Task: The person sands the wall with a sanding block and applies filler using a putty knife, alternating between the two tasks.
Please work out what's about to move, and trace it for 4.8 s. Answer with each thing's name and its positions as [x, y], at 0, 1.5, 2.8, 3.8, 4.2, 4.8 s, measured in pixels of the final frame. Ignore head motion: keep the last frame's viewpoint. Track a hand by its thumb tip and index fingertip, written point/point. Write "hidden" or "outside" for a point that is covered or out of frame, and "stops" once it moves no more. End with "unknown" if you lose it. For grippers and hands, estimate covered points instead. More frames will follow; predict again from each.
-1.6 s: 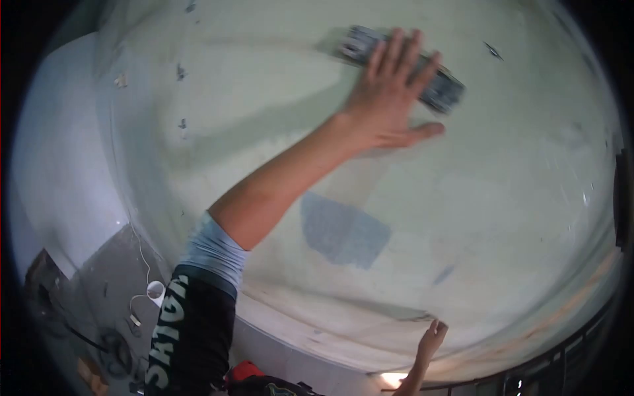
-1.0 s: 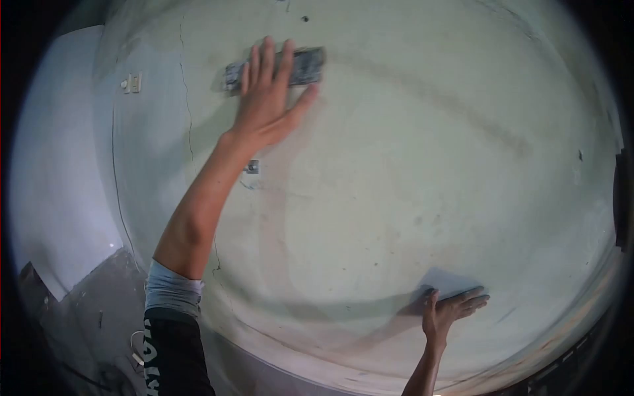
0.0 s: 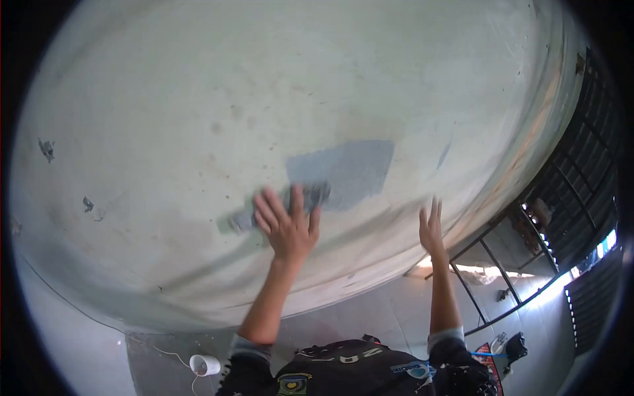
gray sandpaper sanding block: [280, 206] [411, 161] [436, 278] [312, 143] [251, 171] [244, 172]
left hand: [316, 209]/[294, 184] [433, 170]/[426, 140] [438, 270]/[433, 271] [156, 217]/[119, 209] [172, 214]/[135, 193] [166, 219]/[132, 199]
right hand: [420, 206]/[435, 194] [450, 295]/[446, 301] [447, 279]/[435, 274] [251, 188]/[316, 124] [212, 221]/[239, 157] [215, 227]/[223, 164]

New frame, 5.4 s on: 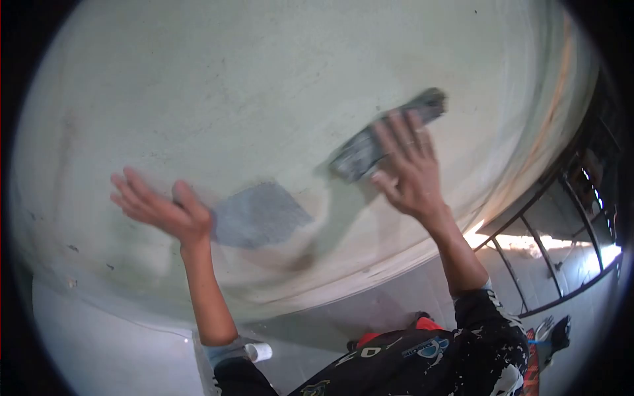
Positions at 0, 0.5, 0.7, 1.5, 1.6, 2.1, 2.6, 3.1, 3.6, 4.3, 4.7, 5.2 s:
gray sandpaper sanding block: [388, 136] [313, 169] [452, 51] [414, 98] [424, 119] [454, 205] [471, 245] [418, 250] [168, 199] [92, 173] [92, 175] [102, 214]
left hand: [182, 176]/[129, 165] [188, 162]/[136, 147] [191, 166]/[138, 148] [188, 168]/[137, 152] unknown
right hand: [370, 171]/[374, 121] [291, 225]/[289, 171] [401, 72]/[444, 28] [379, 137]/[404, 80] [401, 152]/[413, 104] [454, 202]/[453, 192] [477, 237]/[474, 231] [403, 237]/[414, 235] [176, 204]/[148, 179] [95, 176]/[66, 144] [100, 179]/[70, 154] [108, 220]/[92, 193]

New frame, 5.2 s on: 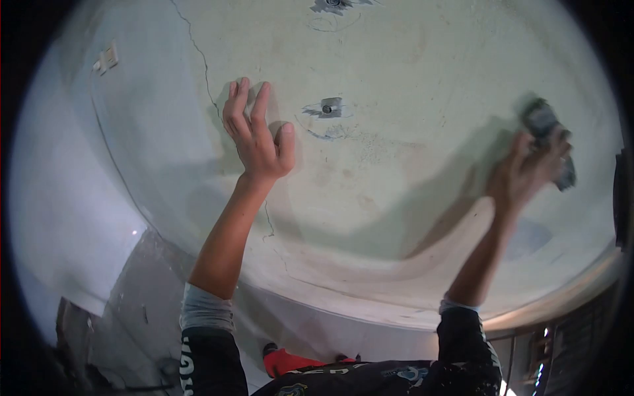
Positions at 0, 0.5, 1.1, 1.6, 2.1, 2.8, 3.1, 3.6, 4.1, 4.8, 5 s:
gray sandpaper sanding block: [548, 144] [386, 100] [378, 167] [367, 206] [417, 176] [481, 142] [480, 139] [384, 131] [380, 160] [384, 132] [350, 200]
left hand: [286, 121]/[266, 83] [278, 108]/[264, 65] stops
right hand: [517, 130]/[558, 125] [324, 113]/[384, 70] [329, 174]/[370, 140] [332, 211]/[361, 184] [398, 184]/[409, 155] [452, 154]/[478, 120] [457, 145]/[508, 106] [322, 138]/[391, 99] [326, 173]/[385, 134] [322, 140]/[390, 107] [304, 204]/[353, 178]

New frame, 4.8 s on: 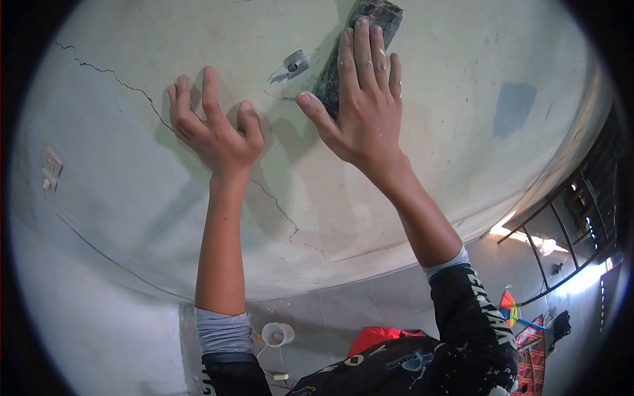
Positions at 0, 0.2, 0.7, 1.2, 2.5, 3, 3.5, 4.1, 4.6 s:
gray sandpaper sanding block: [357, 61] [356, 145] [356, 132] [357, 111] [416, 137] [450, 281] [468, 295] outside hidden
left hand: [244, 97]/[212, 64] [244, 99]/[210, 66] [245, 98]/[211, 65] [247, 95]/[213, 61] [240, 99]/[206, 68] [337, 356]/[334, 354] [341, 336]/[342, 337] [212, 196]/[181, 188] [199, 177]/[166, 169]
right hand: [303, 99]/[349, 38] [316, 175]/[346, 124] [314, 165]/[348, 115] [302, 149]/[351, 92] [389, 152]/[405, 125] [454, 278]/[452, 270] [468, 289]/[468, 286] outside unknown

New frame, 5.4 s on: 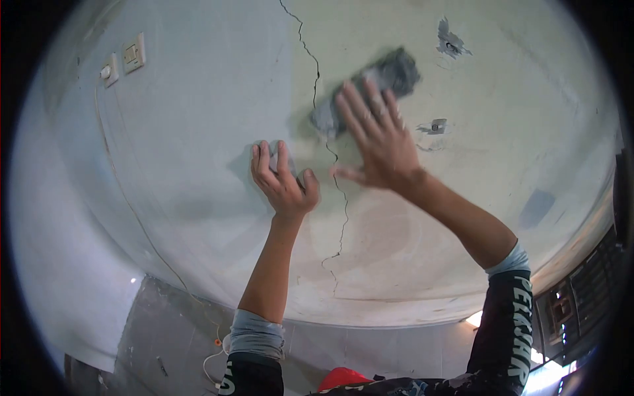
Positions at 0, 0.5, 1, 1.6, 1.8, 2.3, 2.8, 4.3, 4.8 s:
gray sandpaper sanding block: [365, 93] [369, 43] [364, 31] [357, 15] [328, 134] [320, 46] hidden [372, 84] [324, 159]
left hand: [303, 166]/[279, 139] [304, 165]/[277, 136] [303, 167]/[279, 137] [250, 107]/[238, 77] stops
right hand: [332, 140]/[345, 73] [326, 97]/[351, 37] [334, 10]/outside [307, 41]/outside [288, 166]/[316, 123] [292, 70]/[317, 21] [305, 56]/[336, 9] [333, 103]/[369, 66] [291, 190]/[308, 152]

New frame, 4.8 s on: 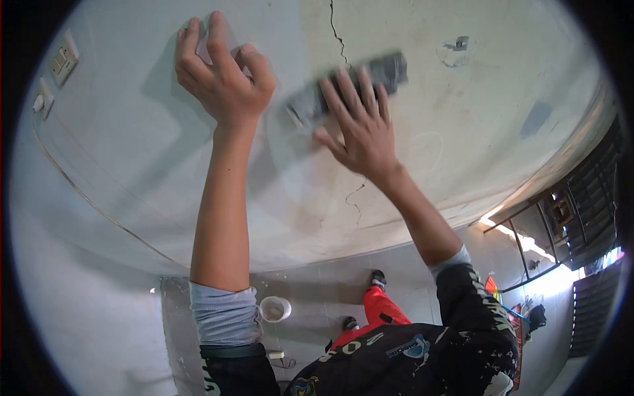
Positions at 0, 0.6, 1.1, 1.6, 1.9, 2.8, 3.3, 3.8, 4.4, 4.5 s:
gray sandpaper sanding block: [347, 89] [340, 82] [338, 82] [348, 59] [340, 151] [353, 117] [493, 85] [419, 118] [402, 144] [406, 145]
left hand: [246, 44]/[223, 12] [248, 42]/[227, 8] [250, 41]/[225, 8] [250, 42]/[227, 8] [239, 44]/[213, 11] [241, 45]/[214, 15] [240, 47]/[218, 15] [236, 46]/[214, 15] [233, 49]/[212, 17] [231, 50]/[210, 18]
right hand: [315, 134]/[325, 85] [302, 126]/[319, 75] [298, 124]/[318, 72] [308, 95]/[330, 45] [307, 173]/[321, 139] [314, 140]/[335, 106] [472, 84]/[500, 80] [380, 129]/[408, 98] [390, 169]/[394, 138] [403, 163]/[401, 137]

